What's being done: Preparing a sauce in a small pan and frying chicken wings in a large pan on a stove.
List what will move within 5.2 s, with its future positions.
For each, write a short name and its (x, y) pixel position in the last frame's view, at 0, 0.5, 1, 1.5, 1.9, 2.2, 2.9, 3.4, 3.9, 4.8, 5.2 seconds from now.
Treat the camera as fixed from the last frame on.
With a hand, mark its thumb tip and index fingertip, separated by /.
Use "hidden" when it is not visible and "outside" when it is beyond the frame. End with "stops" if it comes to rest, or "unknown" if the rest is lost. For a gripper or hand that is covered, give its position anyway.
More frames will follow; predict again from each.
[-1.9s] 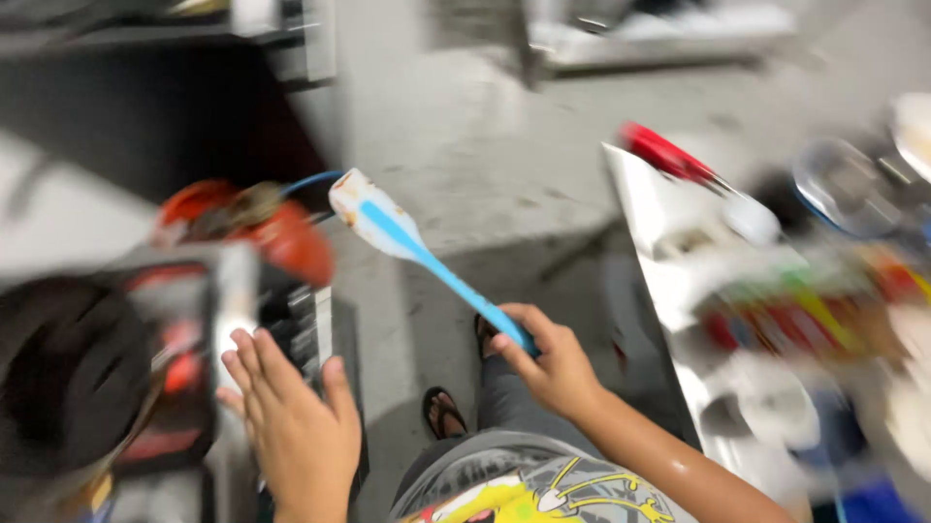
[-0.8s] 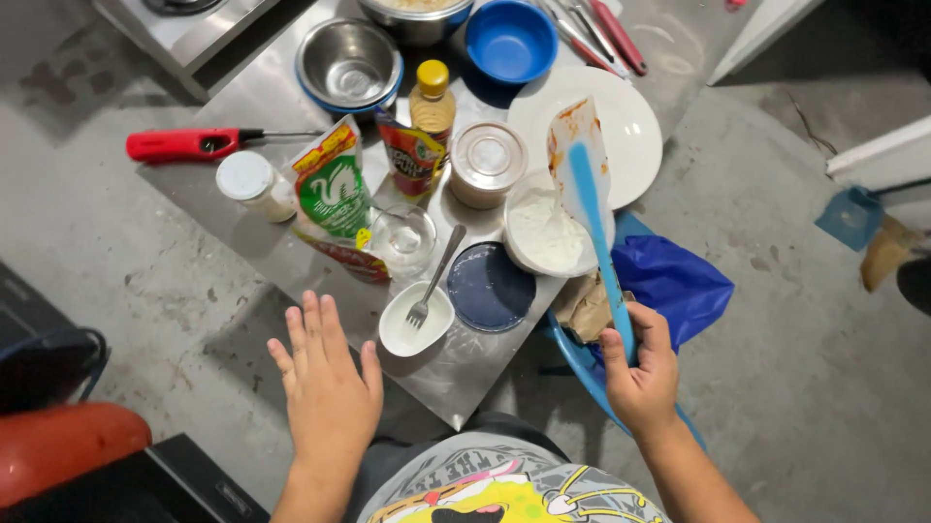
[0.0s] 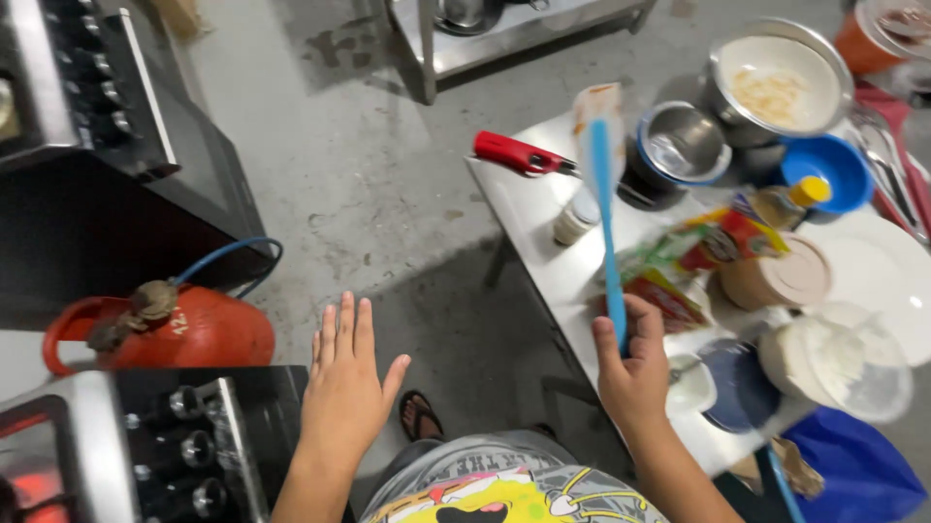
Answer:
blue-handled silicone spatula: (607, 215) (533, 154) (530, 80) (594, 51) (626, 4) (604, 15) (656, 63) hidden hidden hidden hidden
left hand: (405, 360)/(361, 303) (356, 271)/(315, 216) (358, 185)/(332, 135) (396, 53)/outside (396, 67)/(371, 19) (413, 68)/(383, 27) (366, 104)/(330, 74) (313, 127)/(277, 127) (275, 200)/(239, 222) (283, 258)/(279, 303) (248, 284)/(243, 329)
right hand: (602, 323)/(616, 306) (520, 228)/(525, 219) (522, 127)/(530, 123) (580, 70)/(592, 75) (615, 27)/(628, 29) (601, 27)/(615, 28) (686, 7)/outside unknown

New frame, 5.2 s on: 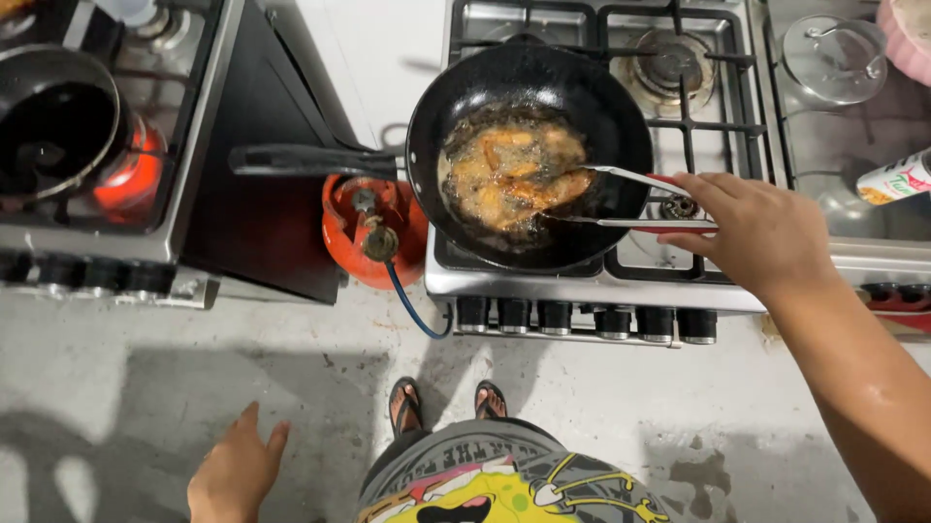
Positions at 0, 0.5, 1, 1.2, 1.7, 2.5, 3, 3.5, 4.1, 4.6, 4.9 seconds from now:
metal tongs with red grips: (640, 200) (653, 205) (661, 192) (670, 193) (659, 199) (637, 222) (662, 227) (616, 225) (620, 216) (650, 245) (668, 249)
fried chicken wing: (553, 189) (565, 165) (576, 171) (577, 168) (564, 183) (544, 197) (547, 166) (526, 199) (524, 193) (548, 188) (570, 171)
left hand: (282, 423)/(249, 404) (275, 412)/(247, 391) (276, 411)/(247, 391) (275, 410)/(247, 390) (278, 410)/(251, 389) (279, 414)/(253, 395) (283, 408)/(258, 388) (284, 403)/(260, 383) (278, 404)/(254, 386) (281, 398)/(258, 376) (281, 402)/(260, 379)
right hand: (661, 237)/(679, 178) (665, 245)/(694, 188) (678, 230)/(699, 183) (692, 223)/(718, 188) (680, 229)/(711, 201) (649, 250)/(678, 210) (674, 263)/(709, 226) (634, 255)/(658, 213) (650, 252)/(662, 209) (663, 275)/(701, 239) (674, 289)/(713, 257)

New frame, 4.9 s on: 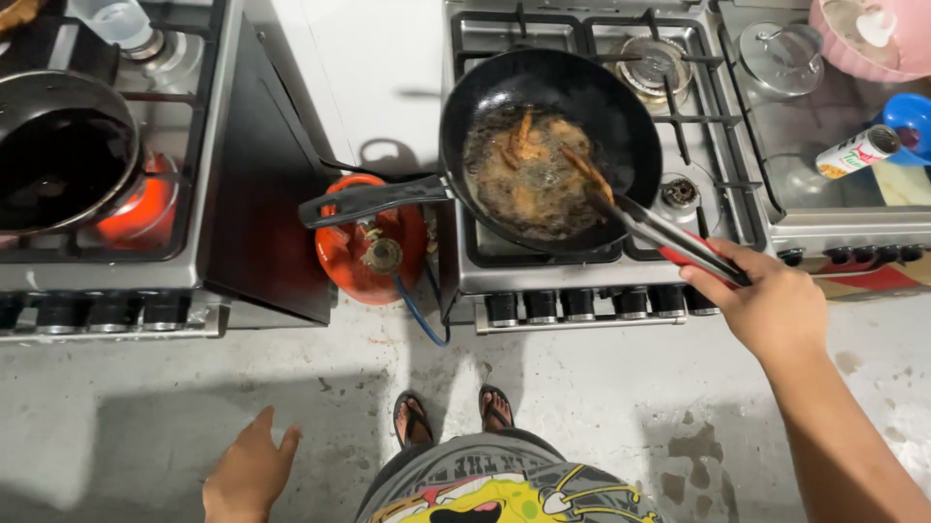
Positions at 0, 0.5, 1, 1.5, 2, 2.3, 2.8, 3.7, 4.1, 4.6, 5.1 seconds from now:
metal tongs with red grips: (675, 240) (703, 225) (695, 173) (266, 133) (187, 147) (203, 150) (606, 167) (601, 164) (639, 168) (685, 184) (713, 218)
fried chicken wing: (589, 173) (623, 160) (618, 109) (99, 116) (74, 180) stops
fried chicken wing: hidden hidden hidden hidden hidden hidden hidden (535, 132) (561, 136) (626, 136) (651, 152)
left hand: (294, 430)/(266, 409) (277, 455)/(247, 435) (276, 477)/(245, 462) (182, 480)/(150, 466) (158, 482)/(135, 467) (166, 458)/(148, 439) (240, 428)/(231, 405) (281, 407)/(262, 385) (280, 410)/(260, 387) (273, 408)/(254, 385) (258, 407)/(242, 380)
right hand: (683, 276)/(713, 243) (718, 261)/(744, 245) (717, 215)/(729, 205) (288, 168)/(305, 121) (229, 185)/(213, 116) (225, 193)/(235, 127) (596, 216)/(658, 168) (609, 195)/(637, 161) (652, 200)/(684, 177) (733, 226)/(732, 235) (735, 257)/(763, 252)

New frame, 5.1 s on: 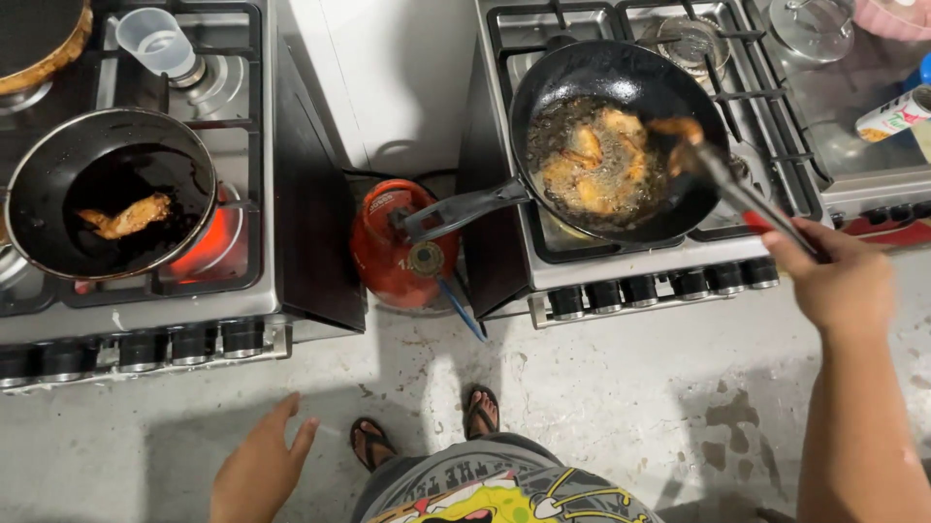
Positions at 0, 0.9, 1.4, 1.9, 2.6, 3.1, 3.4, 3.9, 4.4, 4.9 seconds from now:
metal tongs with red grips: (748, 200) (740, 226) (742, 220) (737, 219) (737, 222) (724, 238) (716, 234) (472, 194) (240, 194) (204, 205)
fried chicken wing: (679, 138) (697, 150) (712, 150) (704, 147) (704, 152) (685, 173) (654, 177) (292, 162) (106, 216) (106, 216)
black stove knob: (640, 289) (640, 289) (612, 284) (620, 285) (638, 284) (631, 303) stops
left hand: (312, 420)/(291, 394) (542, 348)/(544, 331) (609, 300)/(611, 303) (609, 300)/(614, 302) (611, 298)/(618, 296) (611, 369)/(598, 361) (478, 415)/(472, 415) (375, 445)/(372, 448) (306, 478)/(303, 477) (280, 440)/(278, 436)
right hand: (773, 238)/(800, 230) (747, 262)/(788, 246) (745, 263)/(783, 238) (744, 260)/(779, 234) (747, 263)/(782, 237) (738, 275)/(775, 246) (731, 267)/(762, 236) (502, 236)/(516, 175) (279, 222)/(264, 163) (258, 248)/(241, 179)

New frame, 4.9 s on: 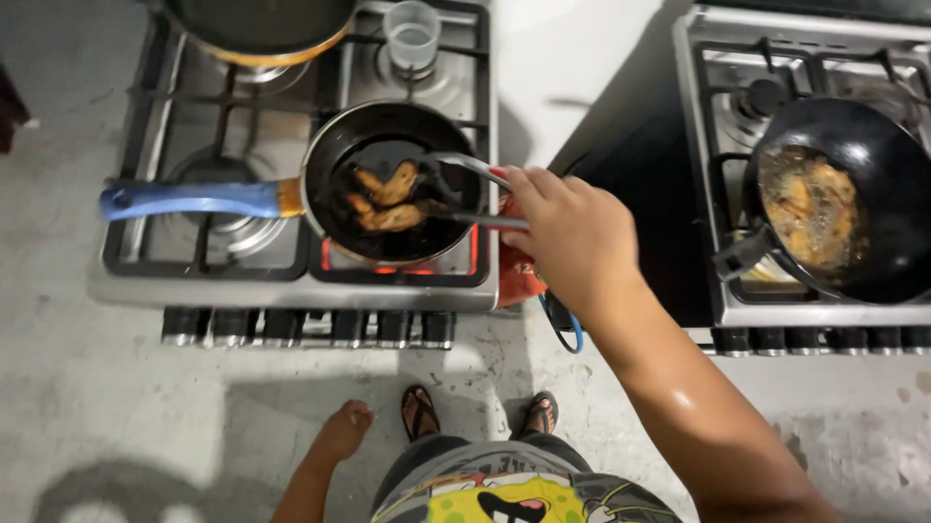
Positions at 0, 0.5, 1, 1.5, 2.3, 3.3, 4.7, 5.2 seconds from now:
metal tongs with red grips: (473, 193) (927, 261) (872, 256) (880, 283) (913, 305) (898, 323) (480, 176) (873, 238)
fried chicken wing: hidden hidden (849, 225) (865, 250) (892, 227) (886, 256) (401, 173) (401, 173)
left hand: (369, 415)/(363, 409) (435, 435)/(428, 427) (502, 400)/(491, 385) (507, 391)/(495, 376) (487, 383)/(477, 370) (417, 395)/(417, 382) (361, 464)/(353, 451) (400, 434)/(397, 415)
right hand: (513, 243)/(519, 175) (914, 321)/outside (881, 296)/(921, 274) (889, 312)/(918, 292) (915, 348)/outside (891, 351)/outside (493, 211)/(513, 150) (843, 296)/(926, 255)

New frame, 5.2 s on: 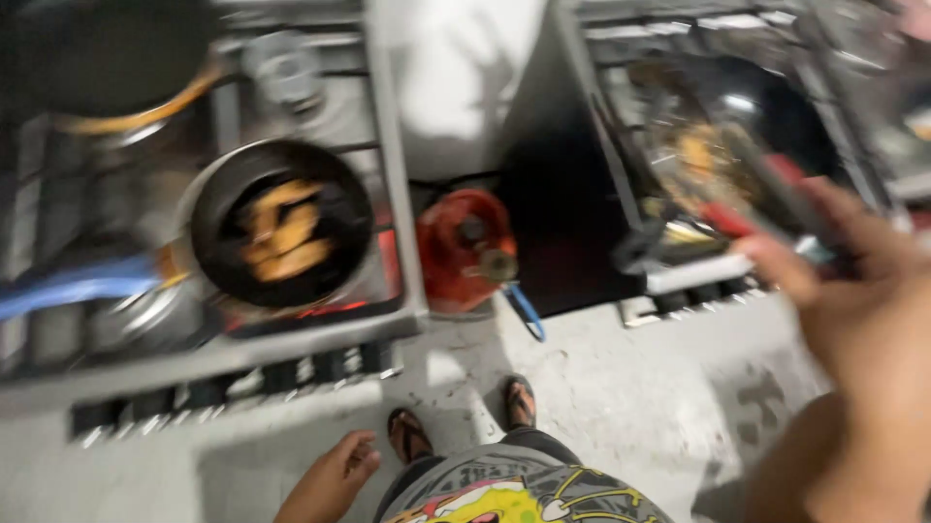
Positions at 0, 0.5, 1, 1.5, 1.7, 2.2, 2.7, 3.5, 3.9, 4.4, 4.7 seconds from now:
metal tongs with red grips: (756, 189) (818, 195) (805, 178) (805, 183) (821, 191) (815, 193) (863, 216) (843, 226) (846, 221) (598, 194) (405, 213)
fried chicken wing: (737, 147) (737, 147) (737, 147) (749, 152) (760, 159) (748, 157) (809, 153) (795, 177) (799, 176) (468, 142) (333, 198)
left hand: (375, 455)/(371, 437) (464, 418)/(459, 399) (463, 418)/(454, 406) (462, 417)/(454, 402) (456, 416)/(447, 400) (457, 415)/(447, 401) (449, 415)/(441, 400) (400, 436)/(395, 418) (411, 437)/(406, 419) (413, 458)/(407, 440) (376, 480)/(369, 461)
right hand: (739, 248)/(804, 197) (823, 232)/(873, 197) (819, 208)/(843, 181) (812, 214)/(839, 189) (835, 222)/(859, 198) (852, 218)/(866, 210) (876, 255)/(927, 229) (861, 267)/(913, 245) (860, 262)/(900, 233) (622, 243)/(661, 182) (440, 252)/(442, 201)

